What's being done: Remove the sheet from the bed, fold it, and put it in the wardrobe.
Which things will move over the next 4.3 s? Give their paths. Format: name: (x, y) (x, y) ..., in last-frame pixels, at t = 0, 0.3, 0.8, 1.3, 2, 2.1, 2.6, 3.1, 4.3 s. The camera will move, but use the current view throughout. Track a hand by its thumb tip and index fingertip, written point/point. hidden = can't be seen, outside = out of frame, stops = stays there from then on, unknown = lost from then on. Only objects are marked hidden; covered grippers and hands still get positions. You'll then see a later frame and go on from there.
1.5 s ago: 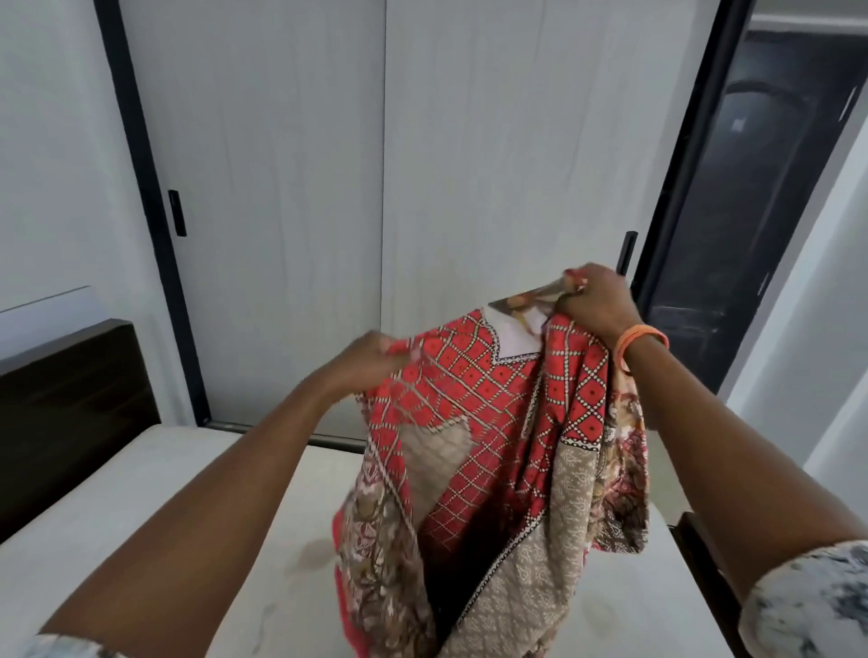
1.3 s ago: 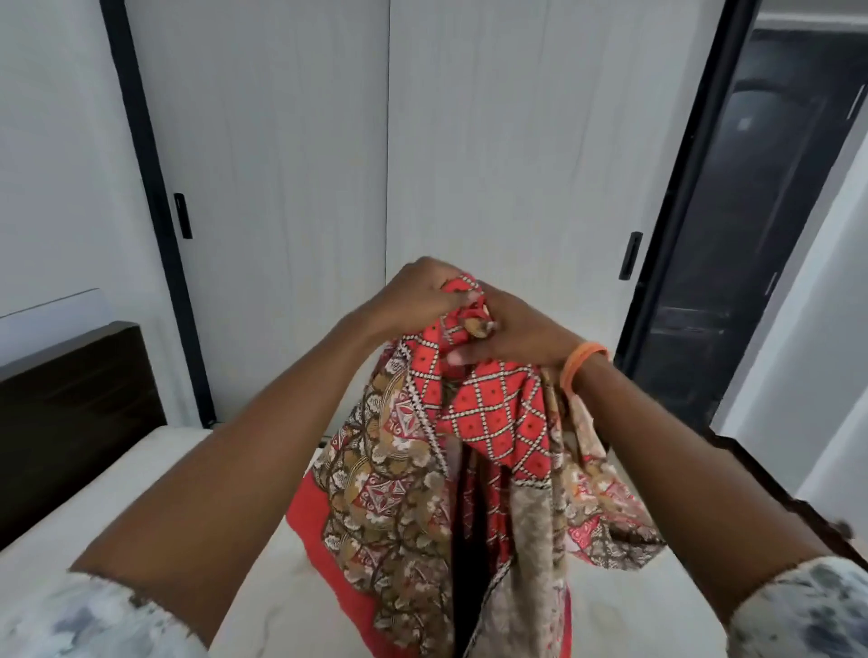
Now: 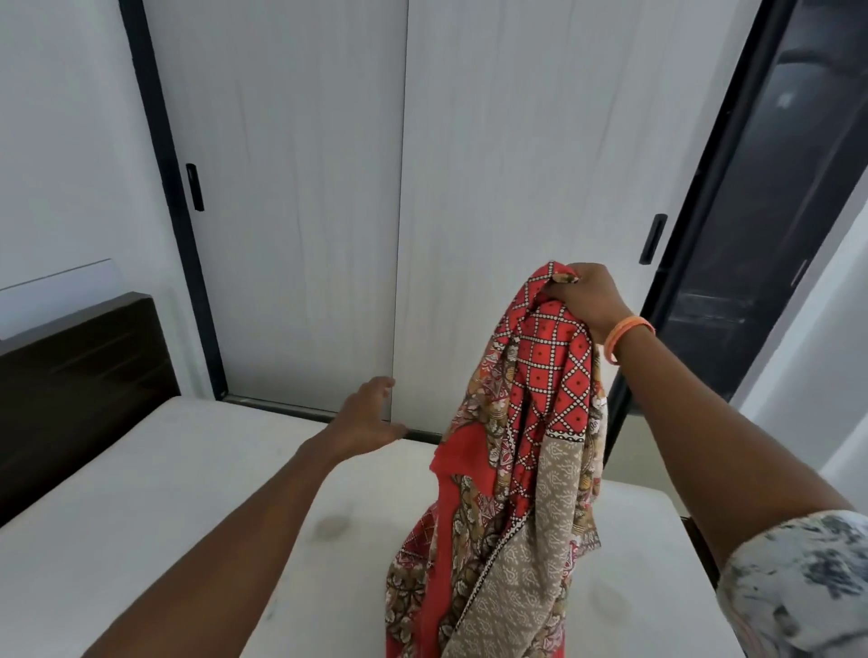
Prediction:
red and beige patterned bedsheet: (509, 482) (508, 474) (496, 505) (494, 592) (481, 626) (474, 629) (453, 634) (464, 643) (551, 631)
left hand: (412, 437)/(398, 390) (452, 438)/(443, 432) (423, 375)/(426, 399) (484, 451)/(489, 478) (492, 477)/(503, 487) (486, 482)/(495, 490) (468, 507)/(472, 518) (517, 548)/(510, 551) outside/(435, 629)
right hand: (540, 295)/(543, 295) (548, 286)/(551, 287) (552, 336)/(562, 336) (532, 466)/(534, 463) (503, 490)/(495, 466) (487, 505)/(481, 470) (464, 549)/(470, 491) (542, 539)/(521, 564) (755, 439)/(727, 452)

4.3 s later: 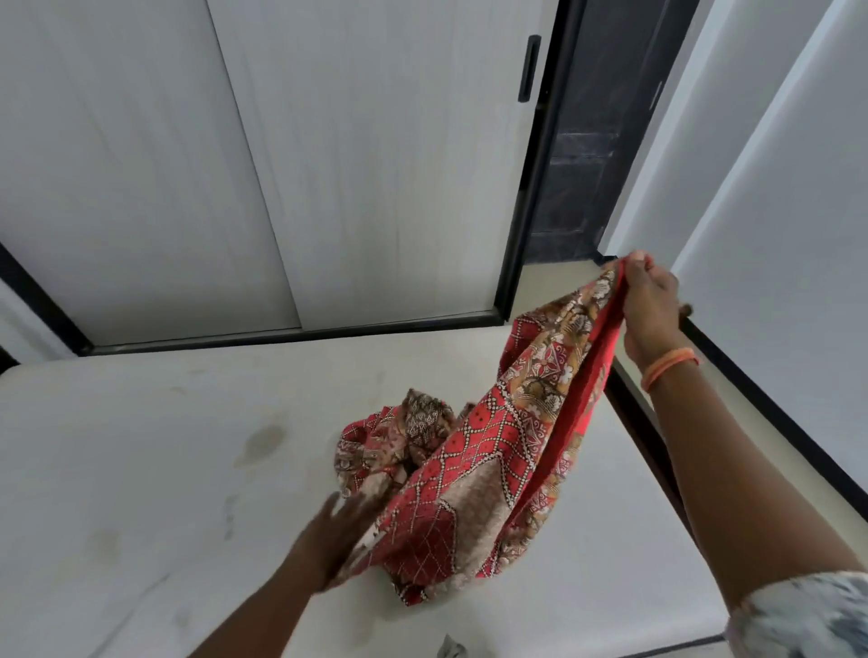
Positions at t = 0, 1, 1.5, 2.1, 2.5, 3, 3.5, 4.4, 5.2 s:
red and beige patterned bedsheet: (481, 461) (464, 454) (478, 438) (487, 412) (504, 424) (499, 425) (486, 404) (477, 431) (494, 395)
left hand: (377, 544)/(384, 493) (511, 302)/(499, 274) (523, 313)/(526, 325) (502, 265)/(500, 279) (519, 290)/(524, 288) (523, 313)/(518, 310) (478, 304)/(472, 303) (521, 253)/(523, 269) (517, 293)/(527, 291)
right hand: (633, 250)/(610, 269) (533, 213)/(520, 251) (577, 225)/(545, 252) (596, 228)/(560, 239) (581, 199)/(548, 219) (591, 192)/(556, 211) (582, 189)/(554, 218) (559, 219)/(534, 224) (647, 101)/(614, 161)

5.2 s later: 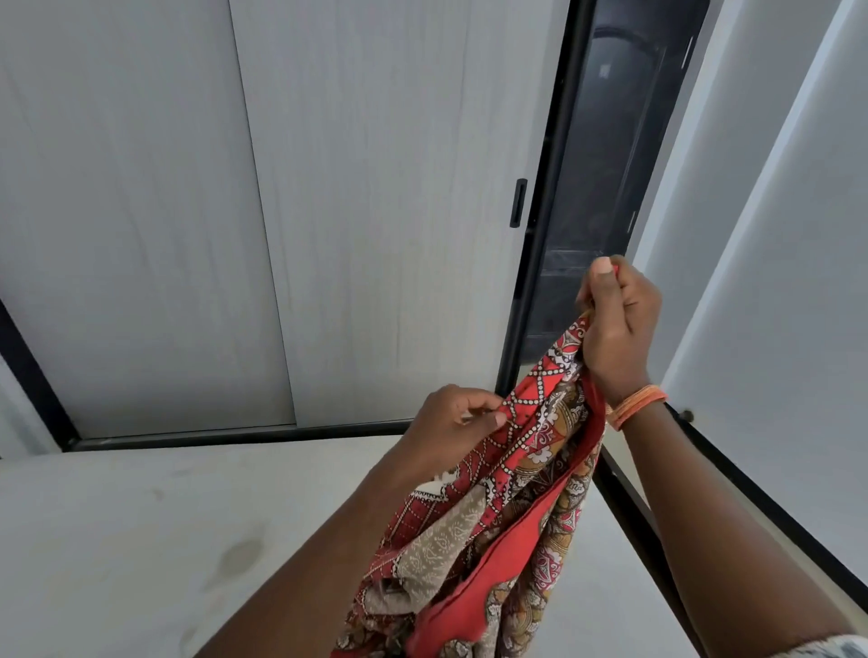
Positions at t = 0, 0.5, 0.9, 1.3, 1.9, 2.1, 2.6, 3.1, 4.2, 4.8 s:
red and beige patterned bedsheet: (481, 522) (477, 515) (475, 525) (473, 517) (472, 525) (454, 548) (467, 545) (505, 494) (491, 506) (499, 500)
left hand: (504, 415)/(513, 413) (476, 399)/(483, 398) (490, 436)/(488, 440) (451, 418)/(443, 416) (464, 376)/(468, 381) (492, 360)/(496, 381) (486, 435)/(486, 438) (463, 311)/(460, 330) (502, 400)/(484, 387) (481, 399)/(495, 397)
right hand: (604, 261)/(582, 305) (612, 261)/(584, 301) (612, 254)/(582, 292) (622, 270)/(594, 307) (578, 292)/(558, 319) (506, 320)/(472, 338) (553, 276)/(567, 324) (613, 295)/(626, 333) (564, 231)/(577, 278) (562, 230)/(569, 284)

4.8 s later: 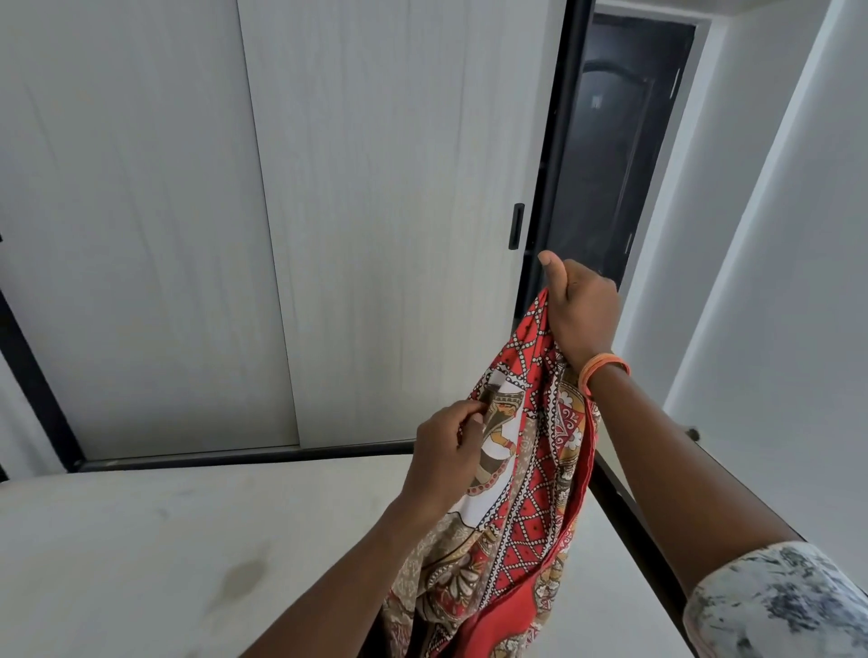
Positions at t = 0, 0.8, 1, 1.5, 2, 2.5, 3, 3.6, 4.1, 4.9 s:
red and beige patterned bedsheet: (495, 509) (484, 499) (481, 497) (437, 540) (468, 505) (452, 502) (452, 518) (470, 539) (453, 538) (437, 634)
left hand: (477, 412)/(490, 411) (427, 420)/(436, 431) (430, 368)/(440, 384) (446, 406)/(447, 394) (373, 541)/(364, 546) (257, 490)/(223, 491) (260, 484)/(231, 477) (308, 573)/(284, 576) (381, 542)/(346, 576) (408, 534)/(418, 540)
right hand: (549, 254)/(557, 303) (559, 258)/(563, 299) (529, 278)/(541, 310) (440, 339)/(467, 362) (524, 245)/(546, 295) (523, 284)/(546, 322) (550, 295)/(566, 336) (537, 297)/(554, 333) (515, 336)/(508, 341) (419, 530)/(406, 510)

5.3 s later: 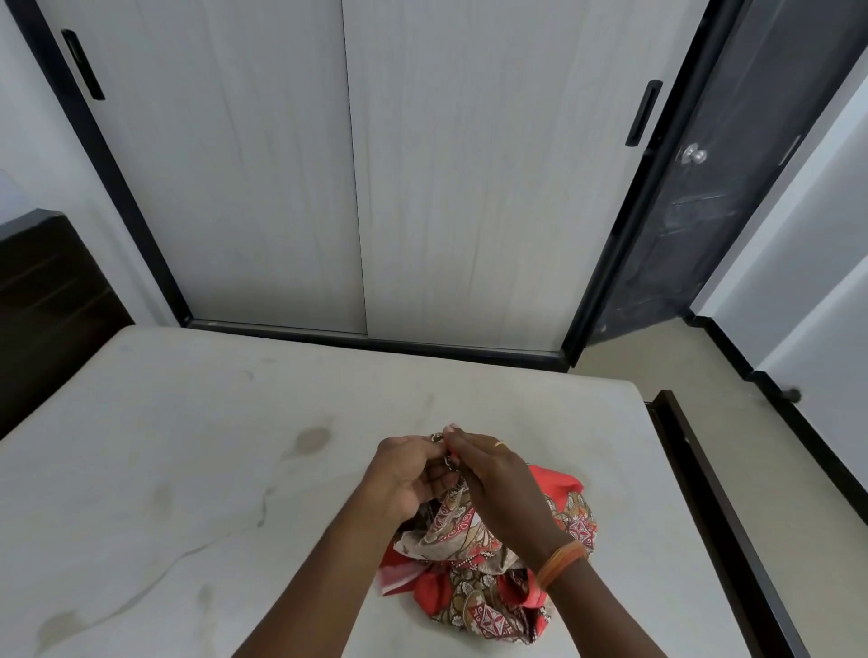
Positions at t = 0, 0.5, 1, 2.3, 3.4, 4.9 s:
red and beige patterned bedsheet: (477, 549) (484, 552) (481, 556) (548, 465) (523, 265) (479, 191)
left hand: (449, 449)/(455, 449) (452, 442)/(464, 440) (451, 456)/(478, 453) (457, 461)/(450, 426) outside outside
right hand: (462, 464)/(445, 432) (460, 458)/(448, 424) (477, 451)/(468, 423) (736, 207)/(716, 204) outside outside

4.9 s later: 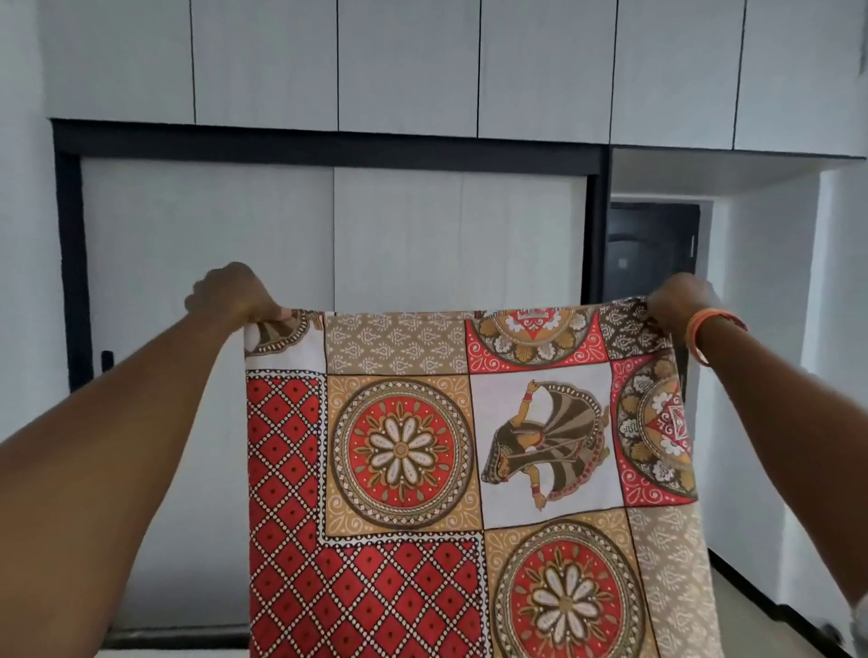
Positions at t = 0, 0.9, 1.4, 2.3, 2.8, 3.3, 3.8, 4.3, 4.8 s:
red and beige patterned bedsheet: (468, 488) (428, 426) outside outside outside outside outside outside outside
left hand: (294, 317)/(256, 316) (245, 210)/(248, 221) outside outside outside outside outside outside outside
right hand: (655, 294)/(655, 306) (665, 270)/(647, 267) outside outside outside outside outside outside outside

